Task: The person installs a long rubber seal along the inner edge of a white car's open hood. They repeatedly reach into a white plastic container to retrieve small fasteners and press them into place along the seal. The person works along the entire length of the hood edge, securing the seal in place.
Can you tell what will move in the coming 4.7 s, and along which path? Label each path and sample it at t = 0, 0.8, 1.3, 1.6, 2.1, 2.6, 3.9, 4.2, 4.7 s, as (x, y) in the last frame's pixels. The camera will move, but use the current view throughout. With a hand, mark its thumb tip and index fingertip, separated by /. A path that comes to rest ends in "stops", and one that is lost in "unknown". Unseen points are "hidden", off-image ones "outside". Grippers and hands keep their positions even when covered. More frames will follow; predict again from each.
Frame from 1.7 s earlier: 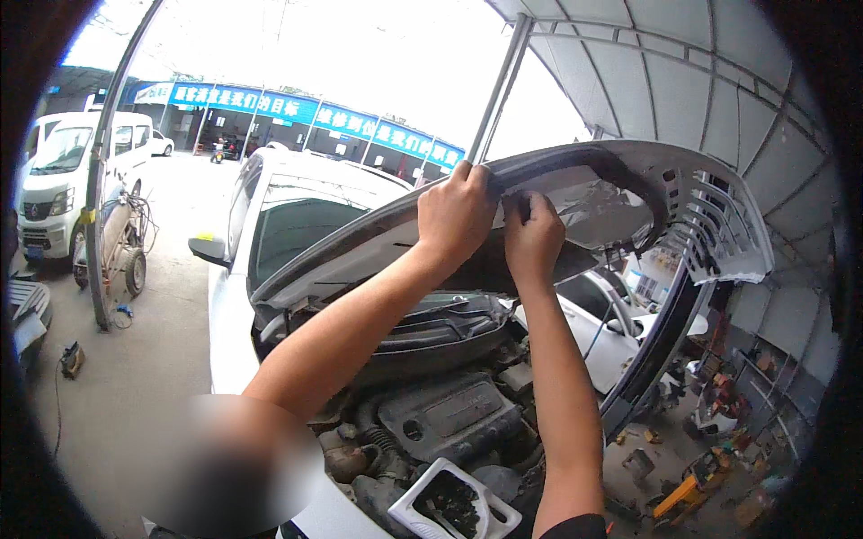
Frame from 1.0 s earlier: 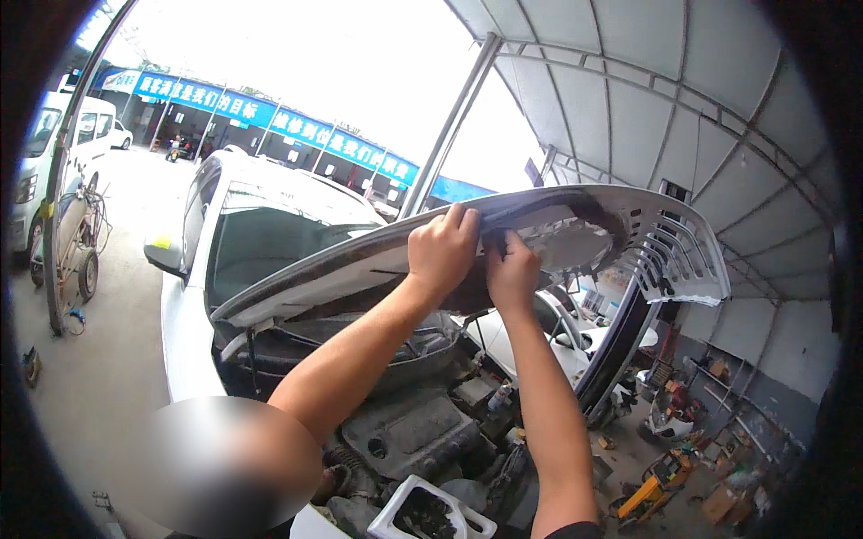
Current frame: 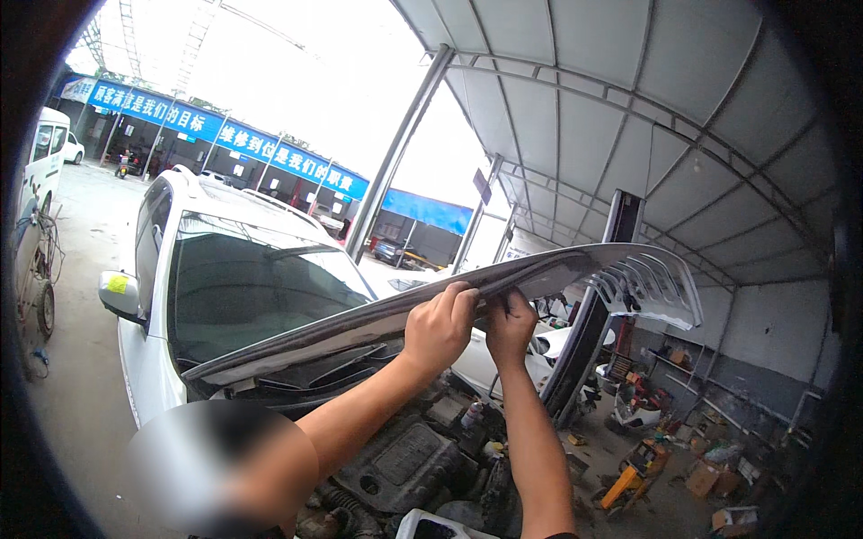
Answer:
white car hood: (465, 307) (486, 319) (515, 321) (519, 320) (523, 315) (515, 319) (512, 319) stops
left hand: (469, 307)/(470, 295) (471, 270)/(468, 265) (466, 266)/(449, 262) (474, 272)/(449, 266) (476, 269)/(441, 253) (462, 268)/(446, 252) (464, 266)/(449, 265) (465, 267)/(447, 259) (463, 267)/(443, 248)
right hand: (493, 296)/(493, 290) (486, 268)/(492, 274) (480, 275)/(480, 275) (486, 274)/(488, 276) (494, 255)/(497, 264) (482, 284)/(481, 278) (480, 281)/(477, 271) (475, 273)/(473, 267) (467, 264)/(461, 274)

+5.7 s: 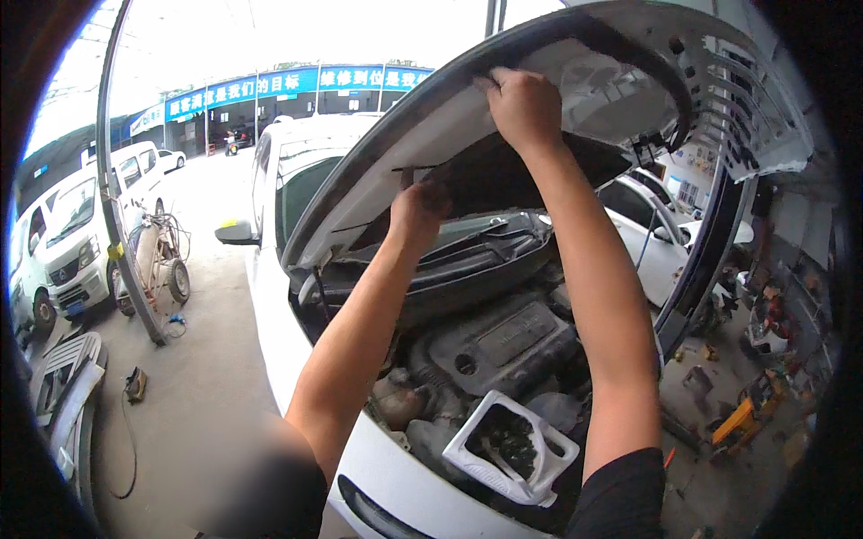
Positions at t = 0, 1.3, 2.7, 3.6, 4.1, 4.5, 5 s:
white car hood: (519, 146) (490, 135) (515, 135) (526, 127) (532, 122) stops
left hand: (441, 199)/(440, 184) (427, 184)/(400, 161) (469, 75)/(479, 74) unknown
right hand: (468, 73)/(482, 78) (469, 54)/(490, 63) (468, 74)/(490, 72) outside outside outside outside

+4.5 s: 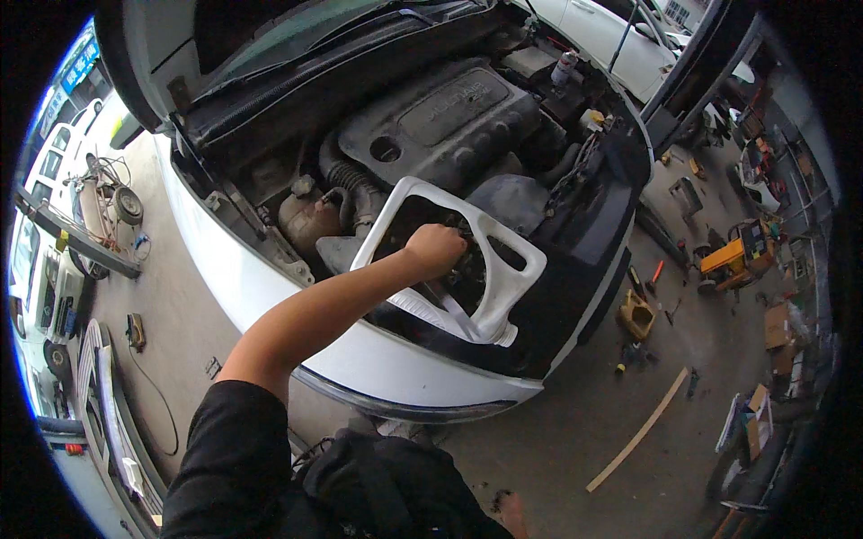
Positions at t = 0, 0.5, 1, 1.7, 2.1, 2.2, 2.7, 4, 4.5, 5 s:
left hand: (444, 257)/(449, 254) (438, 268)/(443, 264) (466, 276)/(464, 275) (455, 245)/(457, 240) (350, 105)/(362, 91) (298, 62)/(318, 37) unknown
right hand: (500, 492)/(496, 492) (497, 483)/(495, 484) (493, 475)/(490, 475) (539, 339)/(540, 326) (368, 95)/(365, 73) (313, 63)/(310, 37) unknown

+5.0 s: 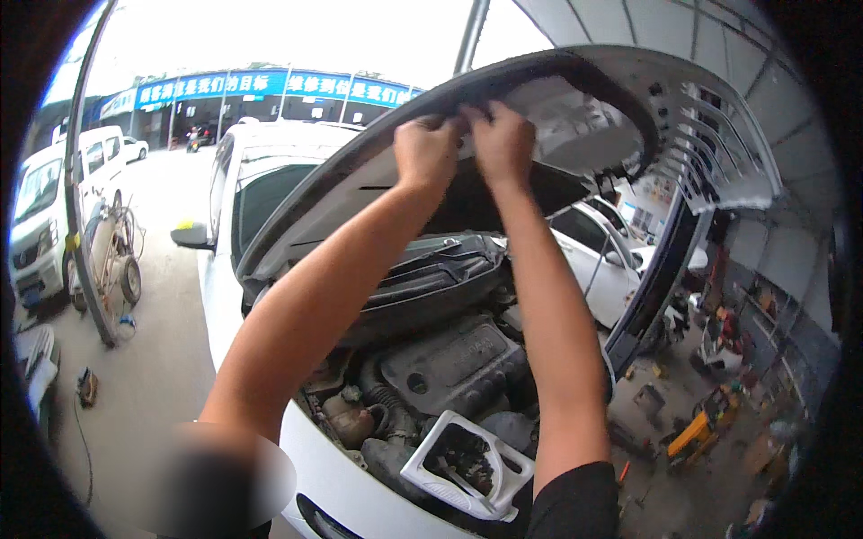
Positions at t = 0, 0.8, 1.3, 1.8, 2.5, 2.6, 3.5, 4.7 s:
white car hood: (499, 159) (510, 151) (495, 157) (477, 171) (462, 150) (466, 148) (466, 152) (469, 156)
left hand: (458, 120)/(459, 124) (435, 136)/(444, 129) (378, 189)/(377, 182) (315, 316)/(310, 302) (318, 273)/(315, 250) (325, 277)/(322, 253) (325, 275)/(319, 263) (322, 278)/(317, 270)
right hand: (466, 107)/(479, 115) (458, 121)/(463, 125) (443, 124)/(470, 120) (460, 117)/(486, 117) (468, 107)/(491, 100) (470, 109)/(488, 102) (437, 104)/(460, 104) (447, 101)/(453, 105)

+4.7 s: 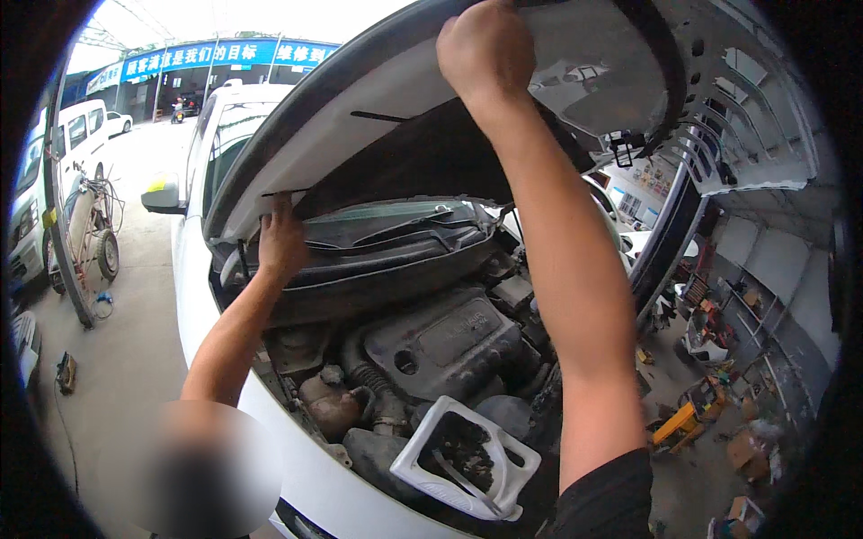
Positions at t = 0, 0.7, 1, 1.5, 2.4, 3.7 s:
white car hood: (479, 108) (506, 100) (506, 103) (557, 102) (600, 111) (555, 114)
left hand: (302, 239)/(297, 229) (362, 196)/(359, 181) (453, 74)/(442, 74) (462, 52)/(447, 49) (470, 22)/(451, 29) (478, 16)/(462, 13)
right hand: (477, 14)/(482, 23) (499, 21)/(518, 32) (510, 11)/(529, 23) (505, 16)/(505, 22) (698, 69)/(698, 65) (677, 38)/(678, 30)

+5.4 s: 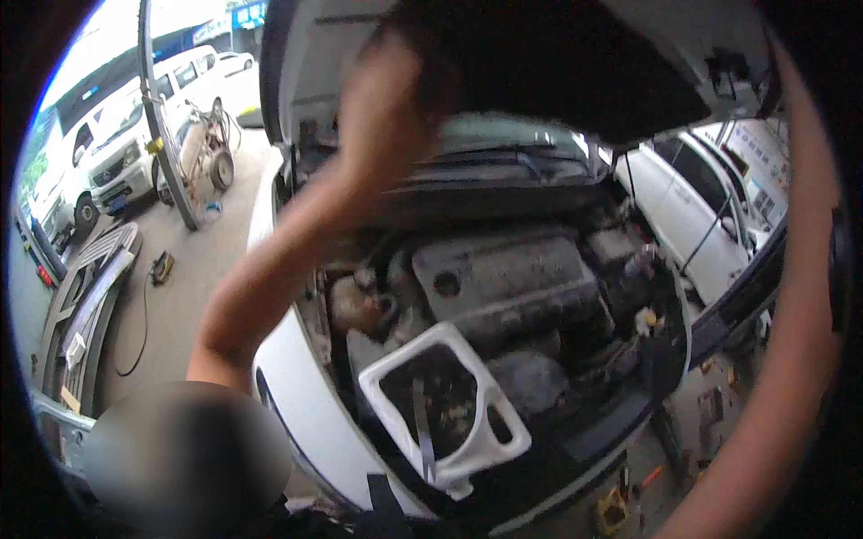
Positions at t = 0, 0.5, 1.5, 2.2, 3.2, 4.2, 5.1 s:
flat metal pry tool: (422, 429) (434, 429) (319, 99) (317, 11) (330, 11) outside outside
left hand: (439, 93)/(419, 78) (432, 386)/(428, 380) outside/(417, 4) outside outside (396, 44)/(407, 27) outside

